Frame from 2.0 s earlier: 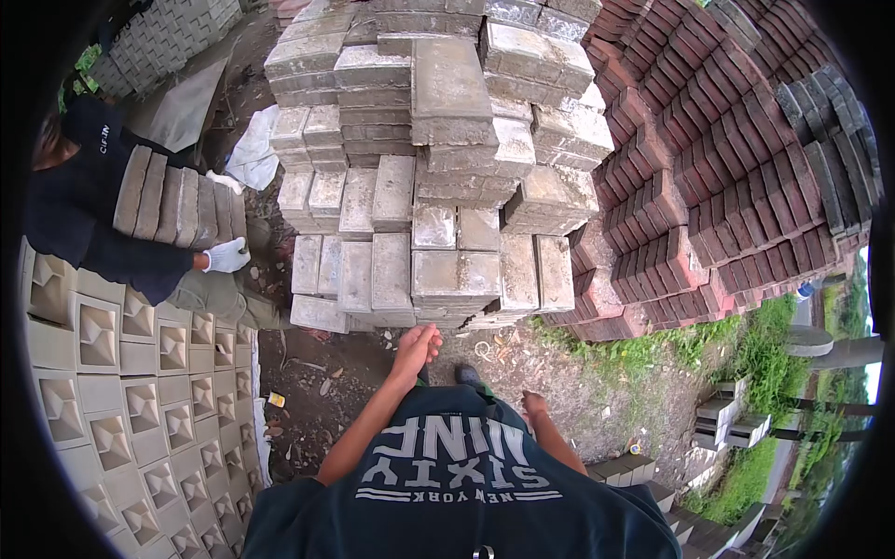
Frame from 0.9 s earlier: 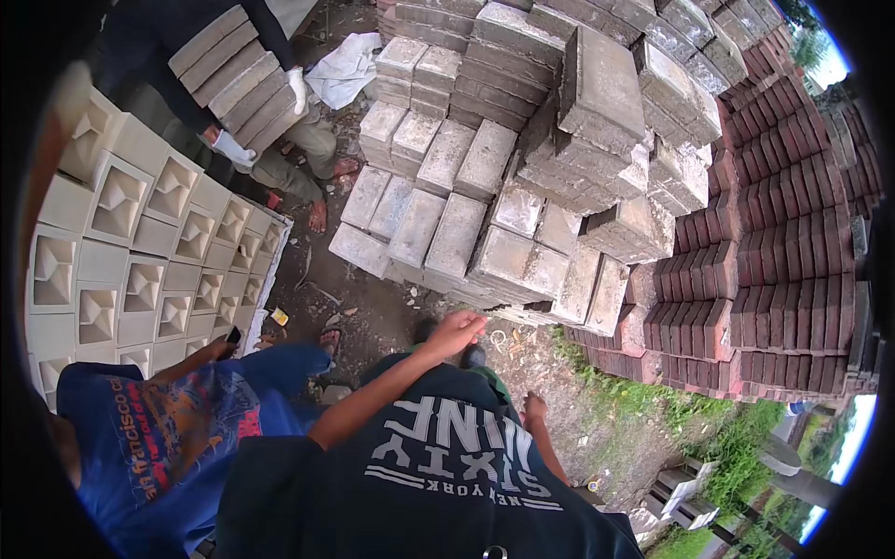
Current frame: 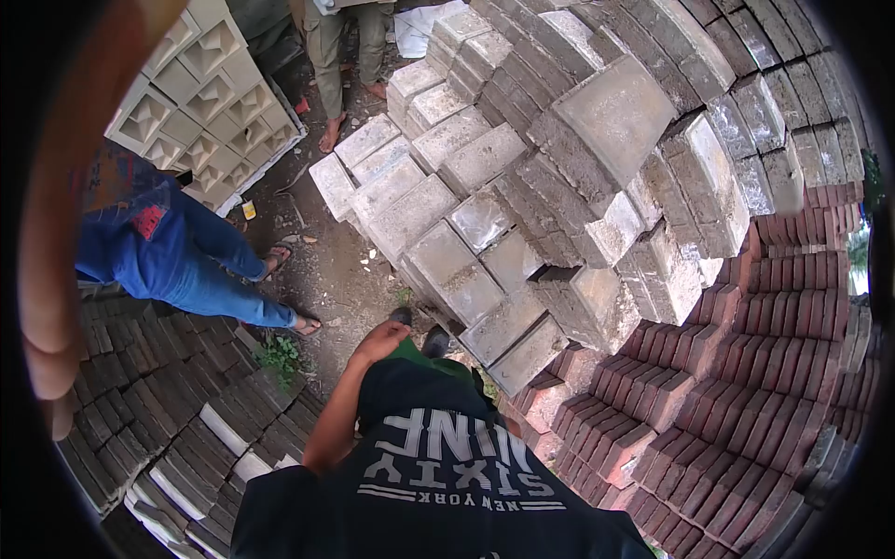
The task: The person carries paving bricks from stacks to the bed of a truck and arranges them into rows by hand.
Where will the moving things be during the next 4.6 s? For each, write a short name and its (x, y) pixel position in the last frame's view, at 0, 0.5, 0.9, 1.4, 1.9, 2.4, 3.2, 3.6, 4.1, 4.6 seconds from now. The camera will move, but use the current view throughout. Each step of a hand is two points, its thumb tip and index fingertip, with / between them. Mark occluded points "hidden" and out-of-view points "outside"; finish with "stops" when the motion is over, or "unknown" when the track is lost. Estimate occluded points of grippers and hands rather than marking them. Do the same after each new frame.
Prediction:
gray-brown paving brick: (615, 115) (615, 115) (615, 115) (615, 115) (615, 115) (615, 115) (615, 115) (615, 115) (622, 115) (629, 139)
left hand: (410, 332)/(408, 331) (402, 357)/(398, 358) (377, 344)/(379, 357) (390, 343)/(387, 347) (402, 314)/(403, 330) (393, 294)/(393, 296) (368, 323)/(363, 327) (442, 118)/(444, 112) (628, 52)/(633, 72) (634, 47)/(630, 84)
right hand: (486, 421)/(490, 419) (496, 409)/(493, 413) (506, 406)/(505, 415) (533, 368)/(530, 376) (517, 341)/(516, 334) (549, 334)/(546, 322) (531, 325)/(532, 311) (592, 223)/(662, 218) (553, 119)/(662, 142) (558, 142)/(663, 216)

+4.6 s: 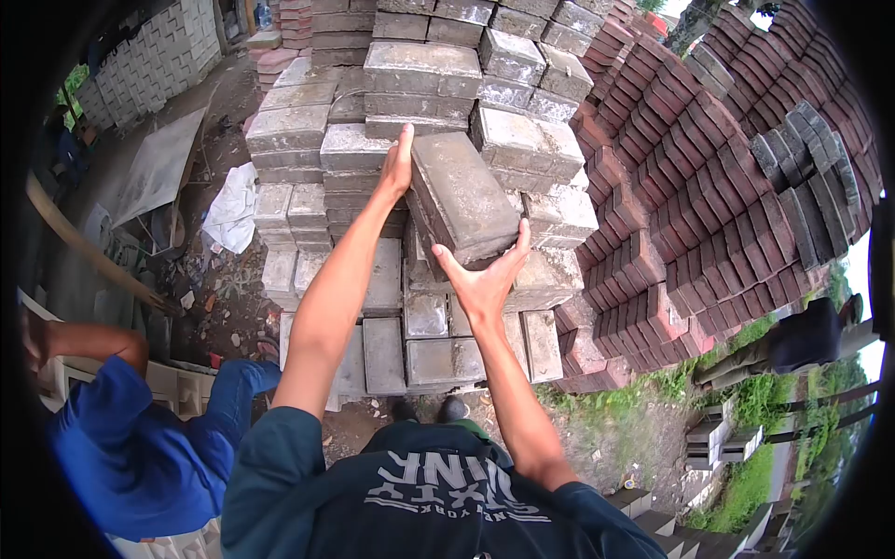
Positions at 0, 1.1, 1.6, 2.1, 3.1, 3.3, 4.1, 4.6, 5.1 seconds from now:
gray-brown paving brick: (463, 191) (456, 267) (434, 352) (439, 353) (445, 353) (447, 362) (440, 433) (515, 474) (601, 532)
gray-brown paving brick: (436, 240) (439, 312) hidden hidden hidden hidden hidden hidden hidden
left hand: (407, 126)/(422, 145) (351, 236)/(382, 232) (363, 364)/(376, 358) (362, 327)/(382, 324) (391, 324)/(415, 335) (389, 335)/(414, 343) (380, 416)/(403, 420) (484, 446)/(498, 454) (623, 500)/(615, 514)
right hand: (439, 252)/(528, 223) (536, 293)/(543, 259) (491, 338)/(481, 325) (487, 337)/(484, 326) (502, 327)/(479, 332) (502, 330)/(477, 331) (487, 400)/(465, 405) (569, 460)/(547, 457) (631, 545)/(620, 535)

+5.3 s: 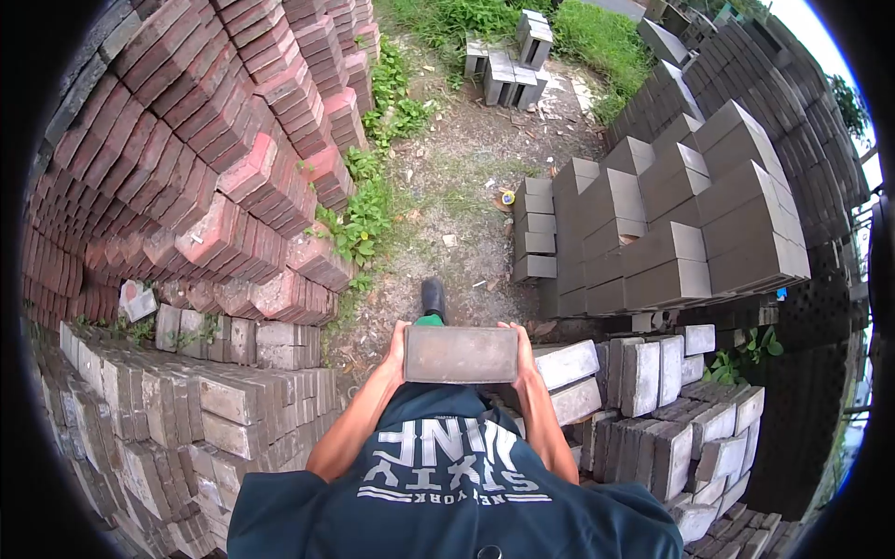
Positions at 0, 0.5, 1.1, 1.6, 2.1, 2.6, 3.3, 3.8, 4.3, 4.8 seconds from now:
gray-brown paving brick: (460, 355) (479, 167) (473, 41) (454, 4) outside outside outside outside outside outside
left hand: (407, 321)/(433, 333) (435, 137)/(459, 151) (439, 32)/(458, 39) (430, 0)/(441, 6) outside outside outside outside outside outside
right hand: (514, 325)/(497, 324) (525, 146)/(512, 152) (496, 26)/(487, 35) outside/(467, 3) outside outside outside outside outside outside

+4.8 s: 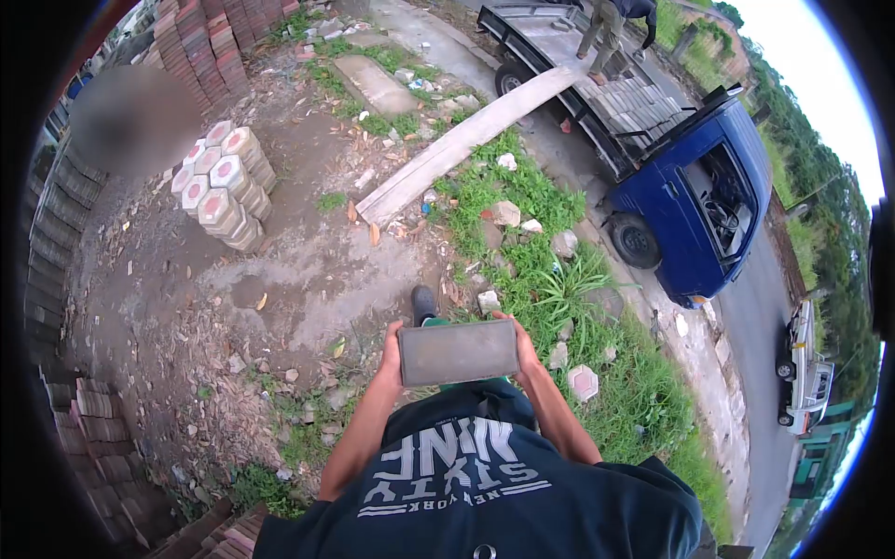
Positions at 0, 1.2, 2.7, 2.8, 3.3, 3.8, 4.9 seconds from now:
gray-brown paving brick: (459, 352) (447, 51) (561, 6) (567, 2) (596, 1) outside (624, 14)
left hand: (399, 321)/(429, 332) (438, 35)/(444, 45) outside/(555, 2) outside outside outside (622, 8)/(623, 11)
right hand: (512, 316)/(493, 315) (482, 53)/(474, 57) (582, 13)/(576, 14) (588, 10)/(581, 11) (614, 8)/(608, 10) (633, 3)/(627, 5) (636, 21)/(632, 22)

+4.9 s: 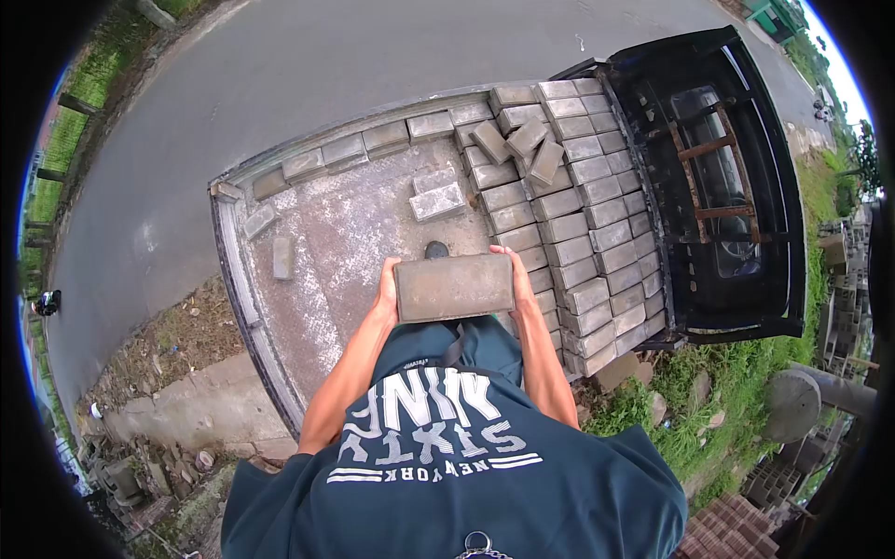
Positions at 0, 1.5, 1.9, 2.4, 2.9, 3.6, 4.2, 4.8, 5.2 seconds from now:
gray-brown paving brick: (454, 286) (470, 223) (458, 245) (445, 241) (445, 235) (455, 255) (493, 217) (459, 126) (461, 112)
gray-brown paving brick: hidden (474, 198) (458, 222) hidden hidden (453, 216) (453, 216) (453, 216) hidden
left hand: (400, 263)/(425, 272) (438, 209)/(441, 218) (428, 233)/(436, 240) (414, 237)/(421, 239) (425, 228)/(422, 237) (452, 253)/(436, 255) (484, 220)/(470, 228) (449, 205)/(439, 211) (443, 188)/(434, 193)
right hand: (510, 253)/(491, 252) (508, 207)/(501, 212) (486, 229)/(482, 234) (467, 221)/(466, 226) (460, 222)/(468, 230) (469, 261)/(460, 275) (499, 211)/(494, 223) (463, 116)/(463, 128) (448, 113)/(457, 129)

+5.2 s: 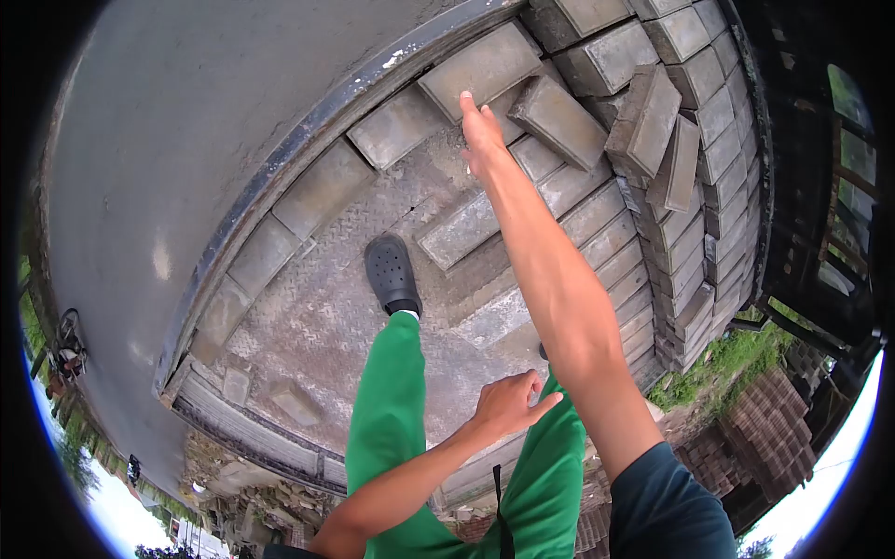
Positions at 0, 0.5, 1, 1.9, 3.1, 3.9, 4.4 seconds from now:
gray-brown paving brick: (481, 73) (481, 65) (495, 51) stops
gray-brown paving brick: (561, 122) (561, 122) (551, 113) (531, 97) stops
gray paving brick: (643, 120) (643, 120) (643, 120) (643, 120) (590, 195) (569, 139) (566, 143)
left hand: (557, 401)/(532, 394) (447, 178)/(437, 166) (496, 86)/(458, 82) (500, 137)/(457, 109) (492, 294)/(458, 275) (504, 385)/(480, 360) (519, 378)/(498, 355)
right hand: (458, 97)/(484, 117) (449, 110)/(497, 95) (533, 130)/(570, 91) (538, 119)/(522, 90) (599, 218)/(614, 209) (539, 172)/(572, 144) (657, 174)/(698, 151)

